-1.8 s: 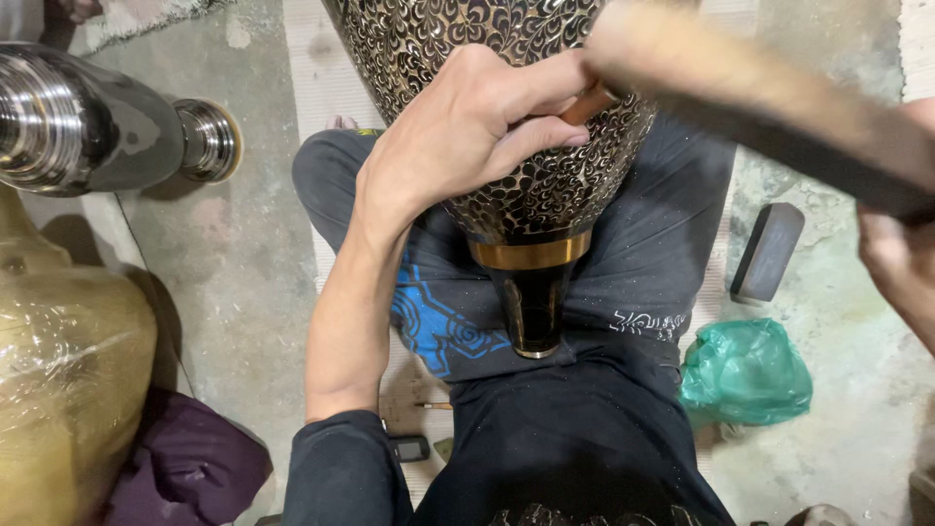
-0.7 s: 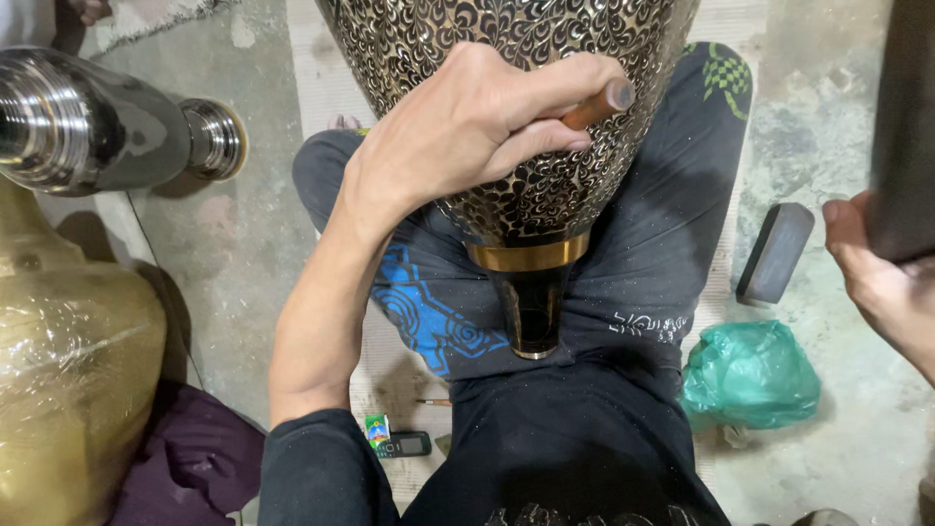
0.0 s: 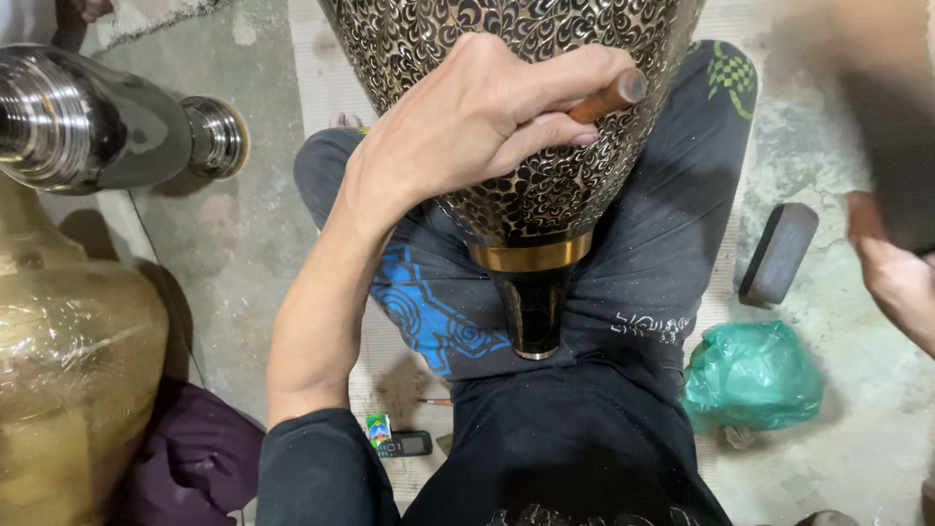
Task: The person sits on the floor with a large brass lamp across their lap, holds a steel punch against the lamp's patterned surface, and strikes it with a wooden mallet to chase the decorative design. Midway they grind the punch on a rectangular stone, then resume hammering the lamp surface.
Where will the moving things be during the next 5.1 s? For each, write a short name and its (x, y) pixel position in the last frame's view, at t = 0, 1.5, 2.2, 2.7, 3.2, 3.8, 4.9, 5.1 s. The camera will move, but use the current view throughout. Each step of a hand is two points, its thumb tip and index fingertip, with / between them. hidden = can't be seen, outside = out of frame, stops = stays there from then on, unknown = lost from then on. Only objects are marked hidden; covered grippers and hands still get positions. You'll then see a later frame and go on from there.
steel punch with orange grip: (608, 98) (623, 80) (621, 96) (623, 104) (628, 99) (633, 98) (640, 102) (654, 90)
flat wooden mallet: (884, 124) (767, 144) (772, 158) (862, 173) (892, 192) (882, 211) (780, 180) (794, 167)
left hand: (584, 138)/(606, 83) (590, 118)/(632, 56) (599, 133)/(645, 69) (593, 140)/(633, 83) (599, 140)/(643, 78) (607, 139)/(650, 77) (597, 144)/(647, 83) (622, 138)/(687, 74)
right hand: (860, 216)/(849, 214) (815, 238)/(831, 184) (808, 240)/(836, 215) (805, 244)/(842, 226) (821, 245)/(832, 239) (814, 236)/(828, 244) (795, 263)/(828, 233) (738, 268)/(779, 253)

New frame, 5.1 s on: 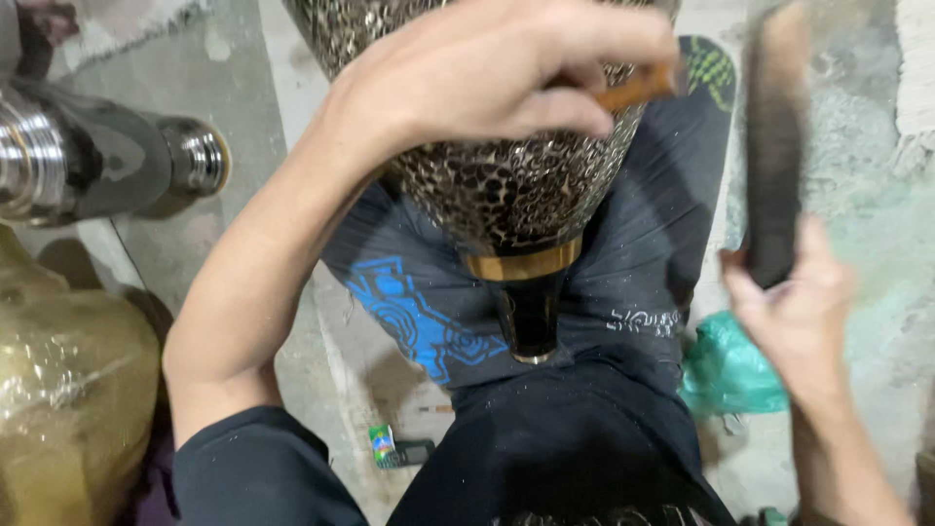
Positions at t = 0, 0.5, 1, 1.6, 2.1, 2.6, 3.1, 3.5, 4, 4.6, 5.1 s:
steel punch with orange grip: (637, 89) (644, 135) (644, 130) (638, 140) (644, 140) (648, 142) (642, 147) (450, 158) (327, 165) (362, 160) (417, 86)
flat wooden mallet: (776, 153) (789, 218) (711, 220) (798, 245) (822, 253) (799, 249) (767, 236) (700, 209) (627, 261) (658, 233) (707, 207)
large black and gold patterned brass lamp: (504, 143) (504, 143) (504, 143) (504, 143) (504, 143) (504, 143) (504, 143) (504, 143) (504, 143) (493, 105) (502, 126)
left hand: (608, 138)/(669, 72) (601, 165)/(640, 132) (607, 171)/(656, 116) (595, 177)/(649, 126) (594, 183)/(644, 126) (602, 185)/(644, 130) (601, 191)/(647, 137) (473, 31)/outside (351, 168)/(340, 156) (403, 172)/(372, 147) (460, 116)/(431, 64)
right hand: (727, 256)/(766, 238) (694, 280)/(729, 261) (689, 295)/(721, 258) (707, 292)/(744, 282) (706, 295)/(742, 279) (704, 297)/(734, 289) (707, 296)/(740, 297) (676, 301)/(717, 261) (619, 296)/(646, 252) (649, 276)/(673, 223) (648, 270)/(657, 247)

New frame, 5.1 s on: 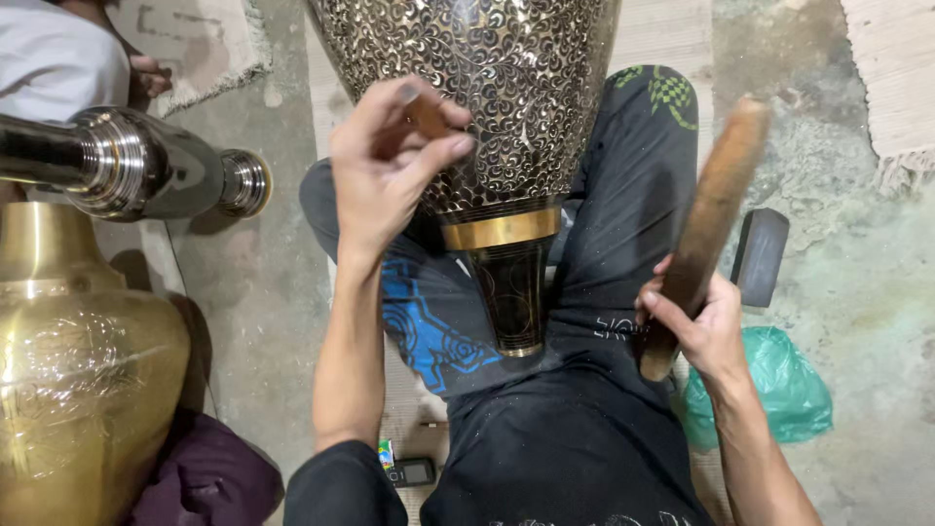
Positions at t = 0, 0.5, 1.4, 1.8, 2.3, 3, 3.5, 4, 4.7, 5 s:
steel punch with orange grip: (424, 114) (570, 116) (581, 134) (582, 134) (580, 140) (575, 142) (572, 146) (581, 165) (465, 170) (518, 150)
flat wooden mallet: (706, 234) (653, 199) (693, 197) (698, 199) (801, 186) (726, 215) (799, 270) (787, 264) (676, 211) (741, 174)
left hand: (460, 139)/(435, 96) (557, 155)/(589, 89) (563, 165)/(602, 114) (562, 163)/(601, 111) (559, 172)/(598, 121) (553, 176)/(589, 124) (553, 179)/(586, 131) (554, 197)/(584, 161) (494, 184)/(478, 161) (534, 167)/(527, 133)
right hand: (651, 296)/(661, 274) (662, 271)/(693, 221) (716, 254)/(730, 200) (718, 259)/(734, 215) (704, 249)/(766, 201) (696, 260)/(724, 208) (716, 258)/(799, 214) (698, 277)/(773, 235) (682, 293)/(719, 219) (732, 249)/(772, 163)

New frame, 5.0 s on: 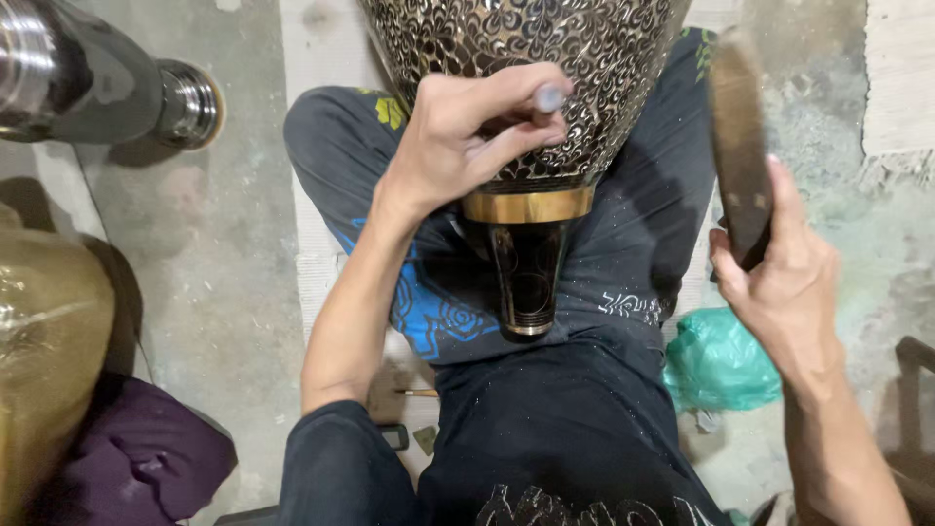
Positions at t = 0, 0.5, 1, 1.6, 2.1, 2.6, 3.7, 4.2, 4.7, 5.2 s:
steel punch with orange grip: (544, 105) (591, 100) (595, 105) (600, 109) (605, 111) (600, 105) (609, 100) (588, 97) (459, 135) (531, 166)
flat wooden mallet: (739, 158) (847, 178) (877, 145) (864, 151) (864, 156) (761, 154) (839, 102) (761, 163) (793, 225) (695, 167)
left hand: (557, 127)/(558, 87) (571, 133)/(593, 83) (575, 137)/(605, 82) (575, 140)/(600, 96) (575, 142)/(608, 92) (581, 136)/(607, 85) (584, 139)/(608, 86) (568, 119)/(577, 85) (500, 144)/(478, 122) (550, 171)/(539, 152)
right hand: (716, 231)/(773, 150) (786, 246)/(823, 155) (810, 226)/(839, 136) (821, 212)/(840, 126) (832, 224)/(844, 142) (840, 217)/(853, 193) (844, 220)/(862, 178) (832, 223)/(838, 155) (693, 237)/(763, 202) (695, 236)/(723, 203)

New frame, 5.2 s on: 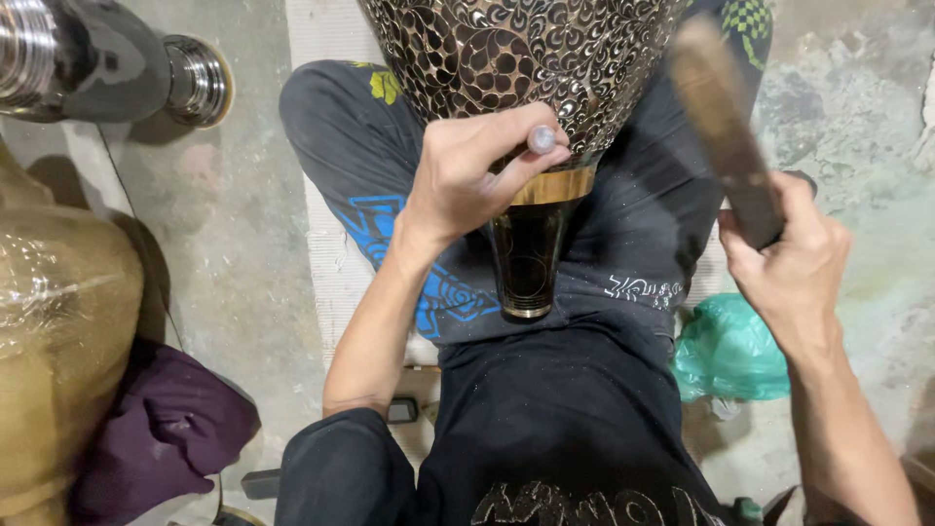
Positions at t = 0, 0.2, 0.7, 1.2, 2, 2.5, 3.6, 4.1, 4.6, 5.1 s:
steel punch with orange grip: (538, 142) (530, 148) (503, 144) (518, 141) (540, 135) hidden hidden hidden hidden hidden
flat wooden mallet: (728, 139) (751, 126) (834, 107) (726, 151) (750, 117) (751, 153) (766, 136) (787, 141) (806, 142) (818, 154)
left hand: (559, 147)/(546, 126) (562, 145)/(542, 126) (535, 141)/(510, 132) (533, 144)/(521, 129) (541, 144)/(536, 129) (549, 141)/(553, 102) (562, 139)/(545, 121) (571, 152)/(573, 115) (589, 155)/(586, 116) (585, 157)/(593, 105)
right hand: (723, 215)/(757, 179) (758, 213)/(788, 154) (828, 180)/(831, 117) (847, 165)/(848, 111) (884, 155)/(880, 113) (910, 162)/(907, 123) (918, 156)/(913, 116) (920, 171)/(919, 134) outside outside

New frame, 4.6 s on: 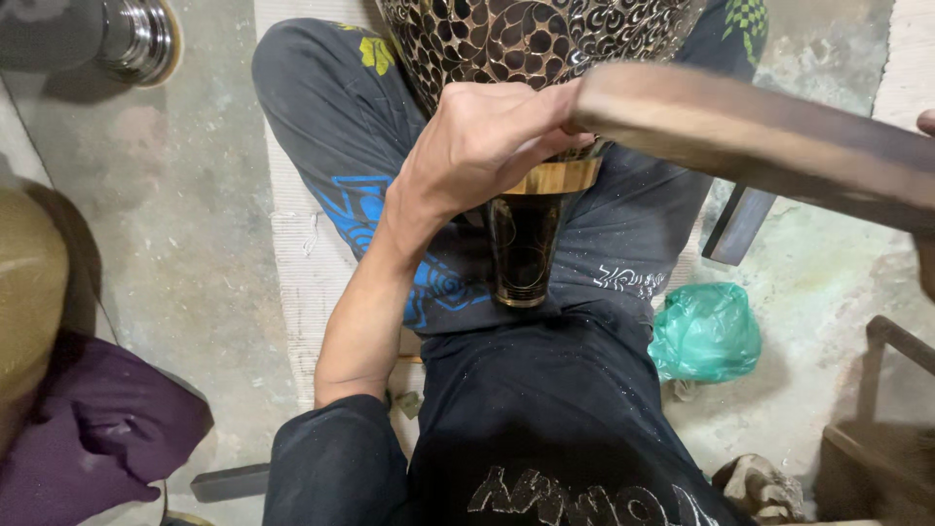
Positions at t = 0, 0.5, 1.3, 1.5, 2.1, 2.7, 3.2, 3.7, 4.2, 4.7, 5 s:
steel punch with orange grip: hidden hidden hidden hidden hidden (591, 113) (595, 114) (614, 115) (607, 124) (624, 121) (616, 123)
flat wooden mallet: (767, 143) (777, 155) (791, 152) (786, 150) (796, 150) (830, 148) (861, 146) (876, 146) (818, 161) outside (829, 163)
left hand: (581, 144)/(584, 104) (577, 145)/(593, 93) (584, 149)/(605, 95) (588, 149)/(605, 107) (590, 146)/(604, 114) (582, 132)/(592, 87) (582, 132)/(598, 90) (588, 130)/(614, 104) (591, 139)/(607, 113) stops
right hand: (876, 182)/(879, 151) (877, 196)/(877, 168) (882, 211)/(886, 187) (885, 210)/(888, 190) (889, 212)/(893, 193) (882, 219)/(890, 204) (885, 219)/(894, 206) (896, 244)/(903, 237) (898, 252)/(904, 248) (900, 257)/(905, 256) (900, 257)/(905, 259)

